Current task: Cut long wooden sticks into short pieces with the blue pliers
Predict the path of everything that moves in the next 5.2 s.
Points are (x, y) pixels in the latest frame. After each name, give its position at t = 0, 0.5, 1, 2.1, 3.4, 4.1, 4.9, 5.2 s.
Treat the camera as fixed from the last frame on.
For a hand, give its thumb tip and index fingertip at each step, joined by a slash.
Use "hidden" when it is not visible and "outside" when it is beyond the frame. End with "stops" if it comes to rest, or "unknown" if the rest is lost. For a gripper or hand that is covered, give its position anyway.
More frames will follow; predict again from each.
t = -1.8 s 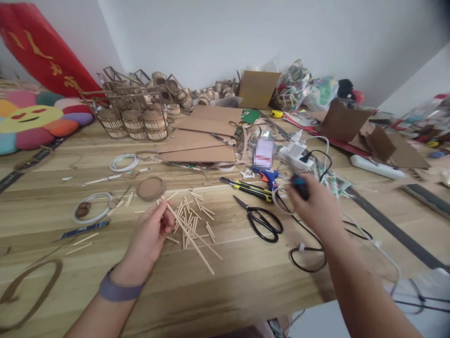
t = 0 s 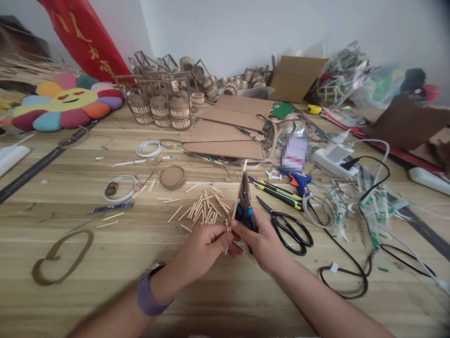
blue-handled pliers: (245, 209) (236, 222) (247, 223) hidden (245, 241) (246, 241) (243, 215) (238, 217)
long wooden stick: (236, 205) (214, 198) (218, 195) (236, 215) (238, 214) (239, 214) (245, 205) (248, 210)
left hand: (239, 234)/(240, 250) (226, 214)/(228, 223) (225, 215)/(226, 228) (238, 235)/(235, 251) (239, 235)/(233, 250) (237, 233)/(235, 248) (224, 225)/(222, 240) (222, 229)/(220, 239)
right hand: (230, 220)/(235, 221) (218, 238)/(225, 218) (234, 242)/(234, 231) unknown

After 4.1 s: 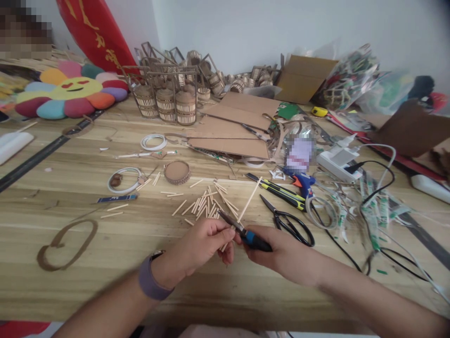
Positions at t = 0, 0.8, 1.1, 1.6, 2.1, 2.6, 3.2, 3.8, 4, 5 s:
blue-handled pliers: (250, 238) (247, 212) (241, 214) (248, 212) (251, 218) (242, 220) (242, 222) (242, 221) (263, 233) (250, 236)
long wooden stick: (244, 210) (250, 202) (252, 208) (253, 207) (253, 207) (241, 214) (230, 197) (229, 198) (227, 200) (239, 217)
left hand: (242, 229)/(239, 243) (228, 221)/(225, 235) (225, 225)/(223, 235) (226, 224)/(224, 236) (228, 213)/(227, 228) (239, 223)/(236, 235) (234, 215)/(233, 225) (236, 216)/(235, 224) (233, 212)/(230, 224) (242, 228)/(239, 242)
right hand: (249, 254)/(241, 250) (245, 218)/(241, 207) (236, 219)/(237, 213) (239, 219)/(241, 215) (242, 222)/(238, 219) (234, 225)/(227, 202) (223, 236)/(229, 205) (225, 237)/(229, 212) (252, 246)/(247, 240) (241, 252)/(239, 262)

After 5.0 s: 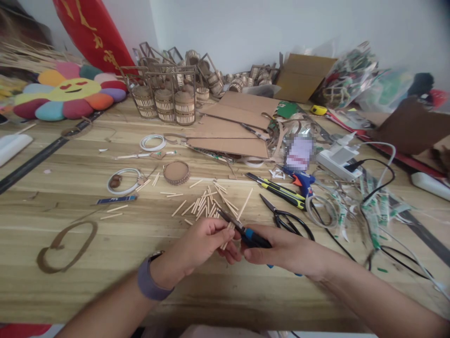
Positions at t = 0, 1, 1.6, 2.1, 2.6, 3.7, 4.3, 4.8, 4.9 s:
blue-handled pliers: (250, 236) (251, 235) (248, 235) (268, 206) (241, 215) (251, 222) (240, 222) (243, 221) (261, 216)
long wooden stick: (239, 217) (239, 217) (240, 216) (231, 199) (242, 215) (239, 236) (227, 222) (227, 216) (226, 212)
left hand: (242, 228)/(239, 242) (241, 226)/(237, 240) (242, 225)/(236, 242) (224, 211)/(223, 226) (224, 227)/(221, 238) (244, 234)/(237, 248) (240, 220)/(236, 229) (234, 215)/(234, 226) (231, 213)/(231, 226)
right hand: (241, 252)/(239, 262) (243, 251)/(235, 244) (246, 251)/(241, 249) (258, 209)/(255, 200) (239, 220)/(239, 217) (245, 233)/(229, 210) (225, 239)/(229, 204) (225, 242)/(232, 201) (244, 227)/(242, 212)

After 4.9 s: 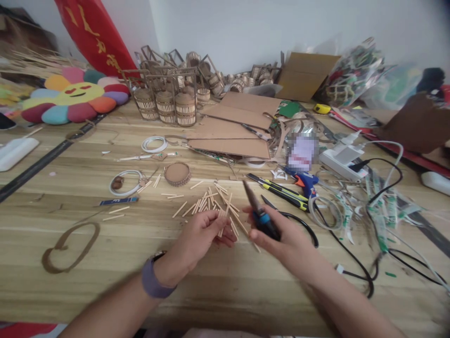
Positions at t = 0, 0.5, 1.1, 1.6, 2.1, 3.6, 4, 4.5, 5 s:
blue-handled pliers: (262, 218) (265, 240) (255, 239) (251, 236) (250, 237) (254, 212) (242, 220) (242, 229) (246, 216)
long wooden stick: (226, 213) (232, 216) (236, 223) (238, 225) (238, 225) (235, 219) (233, 225) (229, 234) (226, 232)
left hand: (232, 215)/(231, 228) (235, 218)/(232, 233) (241, 228)/(237, 241) (242, 227)/(239, 242) (243, 228)/(236, 244) (232, 223)/(228, 240) (224, 228)/(224, 239) (237, 223)/(234, 239) (240, 221)/(234, 234)
right hand: (245, 229)/(242, 213) (257, 253)/(262, 258) (248, 253)/(240, 253) (245, 253)/(235, 252) (242, 249)/(243, 253) (247, 217)/(241, 203) (241, 224)/(239, 223) (242, 236)/(231, 225) (236, 231)/(231, 202)

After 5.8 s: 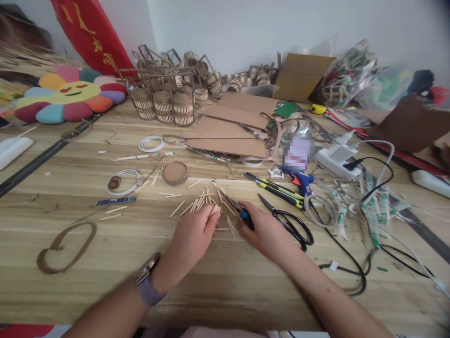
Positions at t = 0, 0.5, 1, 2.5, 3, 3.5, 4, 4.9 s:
blue-handled pliers: (243, 214) (257, 207) (252, 208) (250, 236) stops
long wooden stick: (234, 213) (247, 198) (231, 194) (237, 211) (239, 211) stops
left hand: (218, 212)/(216, 226) (235, 223)/(240, 241) (235, 219)/(236, 237) (241, 227)/(242, 243) (243, 230)/(244, 246) (242, 230)/(243, 246) (241, 231)/(240, 247) (239, 226)/(240, 244)
right hand: (245, 222)/(237, 204) (244, 212)/(243, 212) (235, 216)/(239, 204) (247, 254)/(243, 249) (243, 253)/(246, 250) (248, 257)/(247, 249) (246, 251)/(248, 250) (249, 255)/(245, 248)

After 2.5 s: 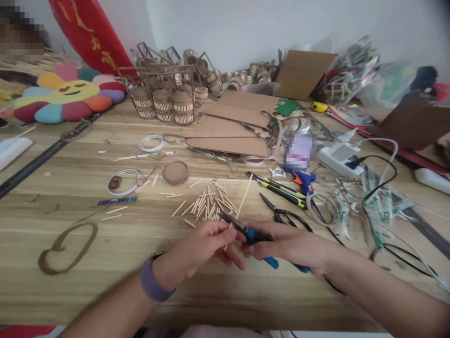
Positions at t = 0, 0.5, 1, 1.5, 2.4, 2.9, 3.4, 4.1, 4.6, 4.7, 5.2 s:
blue-handled pliers: (252, 236) (250, 234) (250, 236) (250, 236) (251, 235) (247, 230) (247, 212) (244, 218) (249, 215) (262, 213) (246, 223)
long wooden stick: (239, 211) (241, 211) (242, 212) (243, 211) (244, 212) (243, 201) (252, 199) (255, 214) (255, 212) (261, 209) (249, 214)
left hand: (243, 228)/(244, 243) (245, 230)/(246, 246) (244, 230)/(245, 246) (243, 231)/(242, 247) (241, 226)/(242, 244) (237, 220)/(235, 238) (229, 224)/(227, 239) (223, 230)/(221, 241) (230, 231)/(224, 245) (237, 237)/(229, 253) (233, 218)/(234, 235)
right hand: (249, 254)/(245, 249) (245, 253)/(248, 250) (250, 257)/(249, 249) (248, 251)/(250, 250) (251, 255)/(247, 248) (243, 243)/(238, 241) (241, 218)/(239, 206) (240, 224)/(241, 217) (242, 222)/(242, 219) (247, 221)/(251, 221) (240, 229)/(237, 222)

